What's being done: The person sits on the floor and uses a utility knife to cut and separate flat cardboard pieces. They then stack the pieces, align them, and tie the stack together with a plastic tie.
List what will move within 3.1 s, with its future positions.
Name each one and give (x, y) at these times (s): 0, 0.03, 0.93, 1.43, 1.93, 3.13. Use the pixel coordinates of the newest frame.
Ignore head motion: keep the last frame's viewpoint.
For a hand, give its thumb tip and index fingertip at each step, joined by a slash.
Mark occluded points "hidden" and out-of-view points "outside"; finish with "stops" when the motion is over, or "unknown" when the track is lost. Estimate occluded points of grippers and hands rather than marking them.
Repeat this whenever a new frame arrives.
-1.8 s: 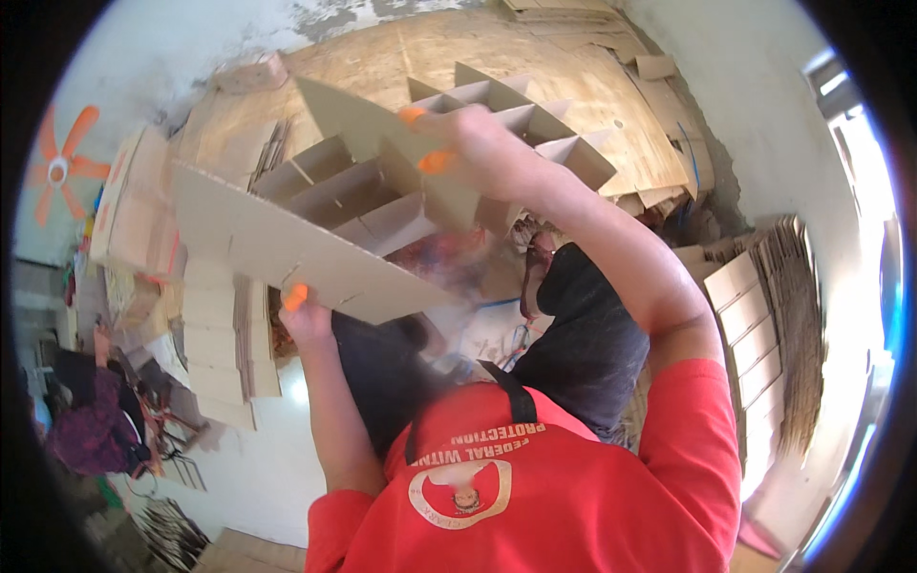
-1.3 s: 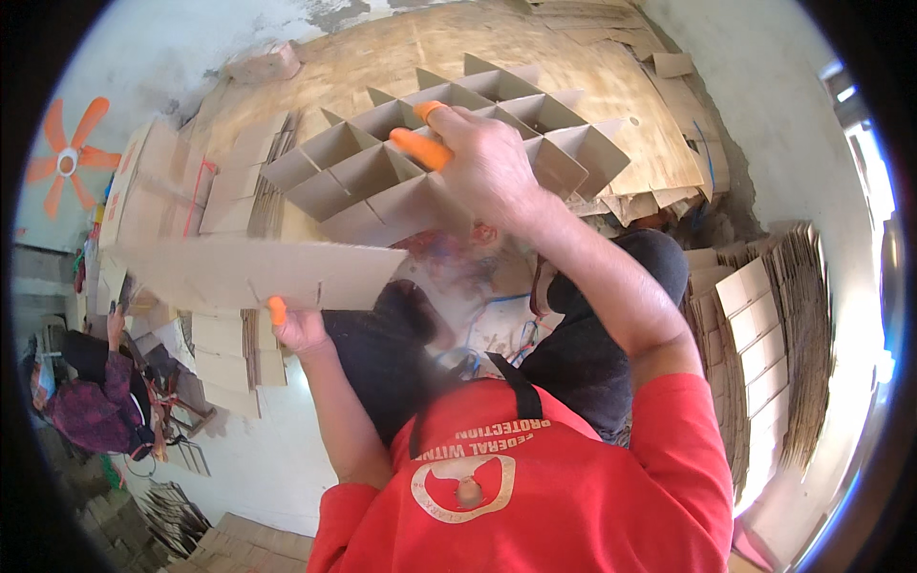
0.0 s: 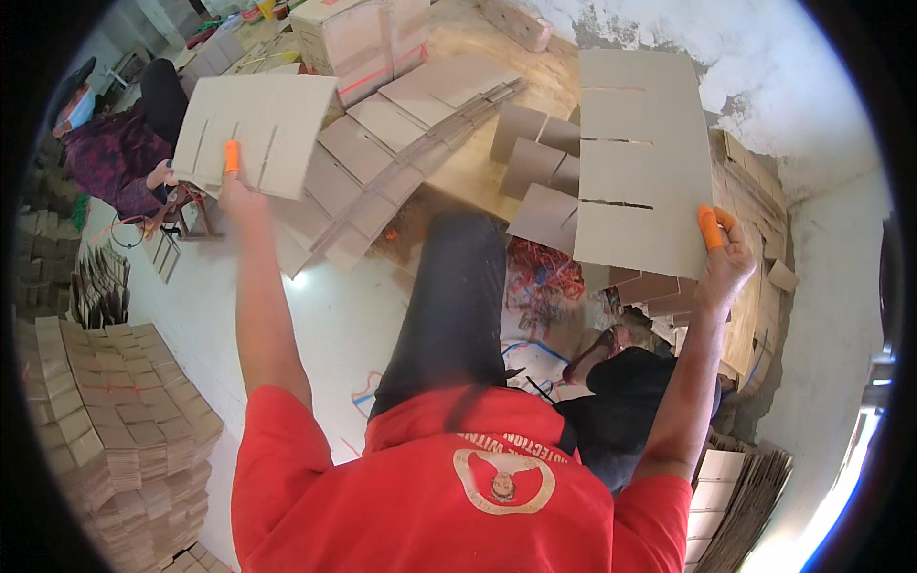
slotted cardboard sheet: (255, 133) (240, 135) (230, 87) hidden hidden hidden
slotted cardboard sheet: (642, 160) (639, 160) (654, 169) (635, 168) (608, 163) (640, 235)
cardboard divider grid: (562, 186) (562, 186) (562, 186) (562, 186) (553, 206) (599, 209)
left hand: (240, 162)/(233, 149) (232, 167)/(223, 154) (175, 146)/(170, 161) (536, 203)/(537, 167) (536, 196)/(539, 186) (576, 177)/(618, 131)
right hand: (705, 213)/(708, 207) (703, 211)/(706, 205) (712, 218)/(715, 212) (685, 182)/(693, 172) (648, 165)/(656, 153) (691, 250)/(696, 248)

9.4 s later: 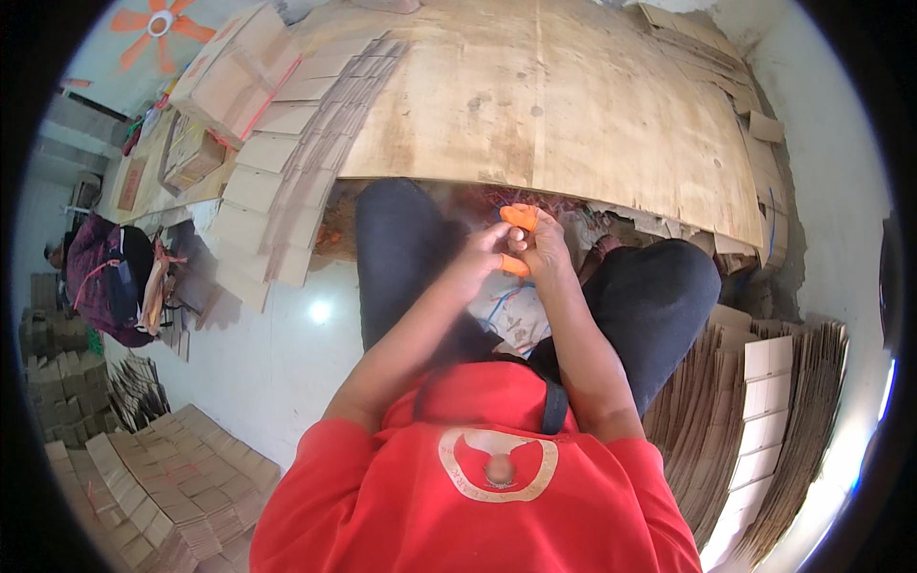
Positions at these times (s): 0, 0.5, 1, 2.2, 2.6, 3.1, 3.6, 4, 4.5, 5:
left hand: (514, 253)/(522, 239) (513, 255)/(518, 237) (502, 249)/(513, 237) (470, 221)/(471, 202) (457, 238)/(461, 216) (488, 241)/(487, 241) (493, 252)/(483, 210) (454, 272)/(453, 255) (430, 257)/(429, 244) (429, 247)/(429, 237)
right hand: (519, 207)/(514, 203) (519, 212)/(518, 208) (514, 214)/(505, 211) (462, 232)/(450, 227) (472, 237)/(465, 222) (506, 220)/(484, 210) (508, 211)/(477, 213) (464, 260)/(440, 269) (440, 259)/(430, 260) (439, 251)/(436, 261)

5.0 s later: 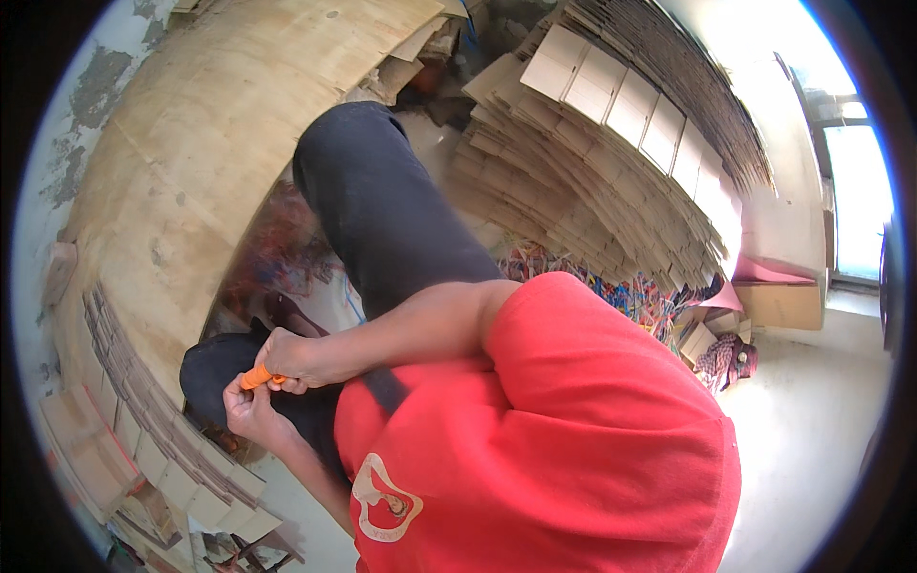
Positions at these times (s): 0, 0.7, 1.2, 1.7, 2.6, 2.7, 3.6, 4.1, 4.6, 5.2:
bunch of orange rubber finger cots: (258, 378) (255, 367) (252, 368) (247, 339) (264, 380) (264, 385) (244, 343) (247, 411) (234, 400) (235, 401)
left hand: (256, 375)/(247, 372) (255, 367)/(241, 354) (248, 368)/(237, 352) (254, 363)/(239, 346) (263, 380)/(254, 361) (269, 376)/(258, 361) (218, 367)/(217, 356) (233, 420)/(233, 416) (234, 427)/(236, 405) (240, 425)/(240, 407)
right hand: (259, 373)/(265, 382) (258, 364)/(260, 369) (251, 366)/(255, 360) (248, 332)/(243, 335) (267, 385)/(264, 388) (271, 388)/(266, 391) (221, 322)/(222, 343) (218, 404)/(233, 407) (202, 379)/(226, 378) (209, 361)/(224, 369)

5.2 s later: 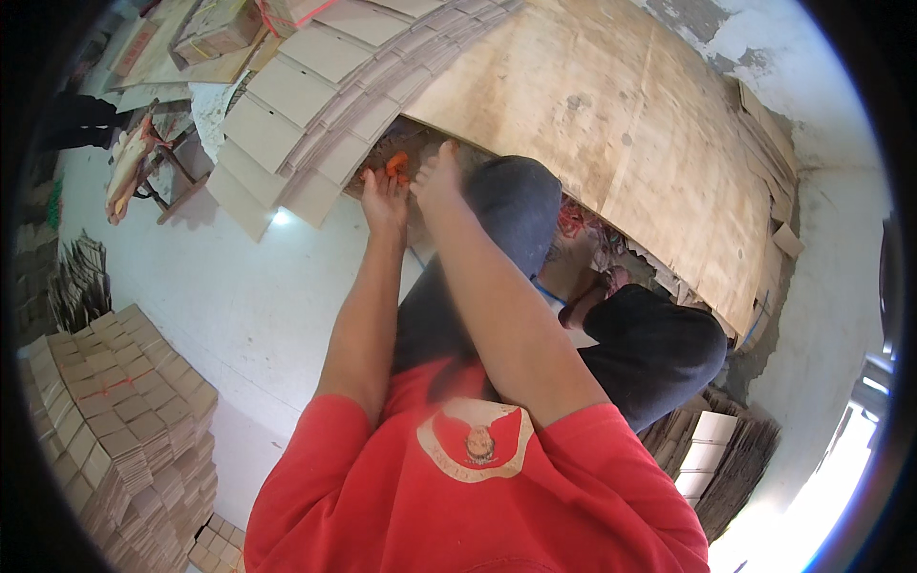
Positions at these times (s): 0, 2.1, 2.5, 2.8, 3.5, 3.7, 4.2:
stack of flattened cardboard dividers: (332, 97) (370, 47) (380, 53) (380, 52) (463, 67) stops
left hand: (370, 170)/(386, 167) (319, 47)/outside (320, 54)/(356, 11) (342, 130)/(348, 69) (457, 93)/(460, 69) (539, 167)/(553, 139) (515, 180)/(534, 155)
right hand: (454, 140)/(434, 152) (382, 80)/(384, 71) (387, 90)/(388, 83) (392, 80)/(384, 87) (496, 145)/(482, 137) (543, 291)/(546, 301) (681, 374)/(671, 369)

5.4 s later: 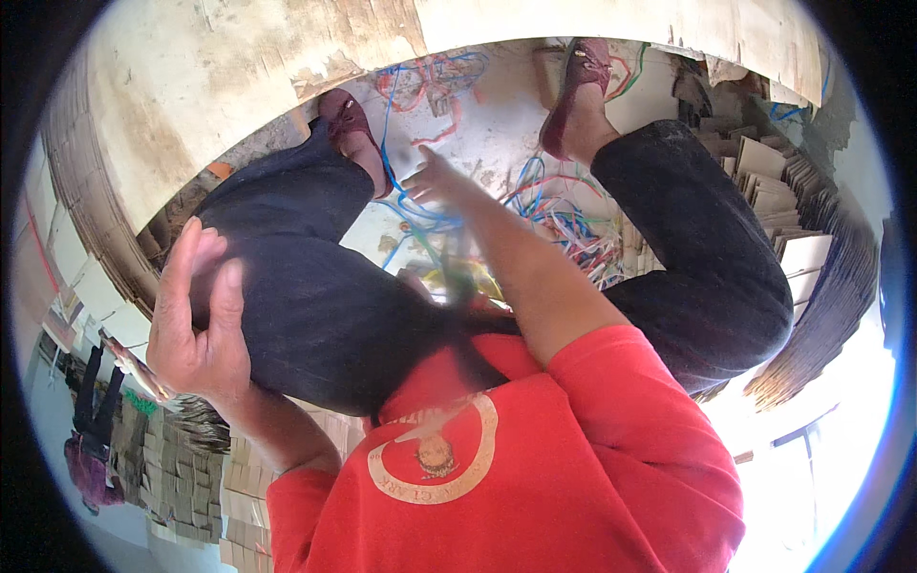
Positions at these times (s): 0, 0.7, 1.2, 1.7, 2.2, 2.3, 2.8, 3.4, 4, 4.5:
blue plastic strap: (401, 193) (387, 143) (592, 255) (736, 310) (517, 362) (466, 382) (494, 375) (568, 326) (582, 318) (592, 326)
left hand: (229, 257)/(189, 220) (223, 255)/(186, 218) (266, 210)/(233, 148) (349, 128)/(342, 63) (637, 52)/(620, 9) (730, 84)/(702, 31) (802, 204)/(770, 181) (803, 189)/(770, 172) (804, 186)/(766, 158) (803, 192)/(768, 168)
right hand: (400, 178)/(403, 166) (452, 192)/(439, 208) unknown

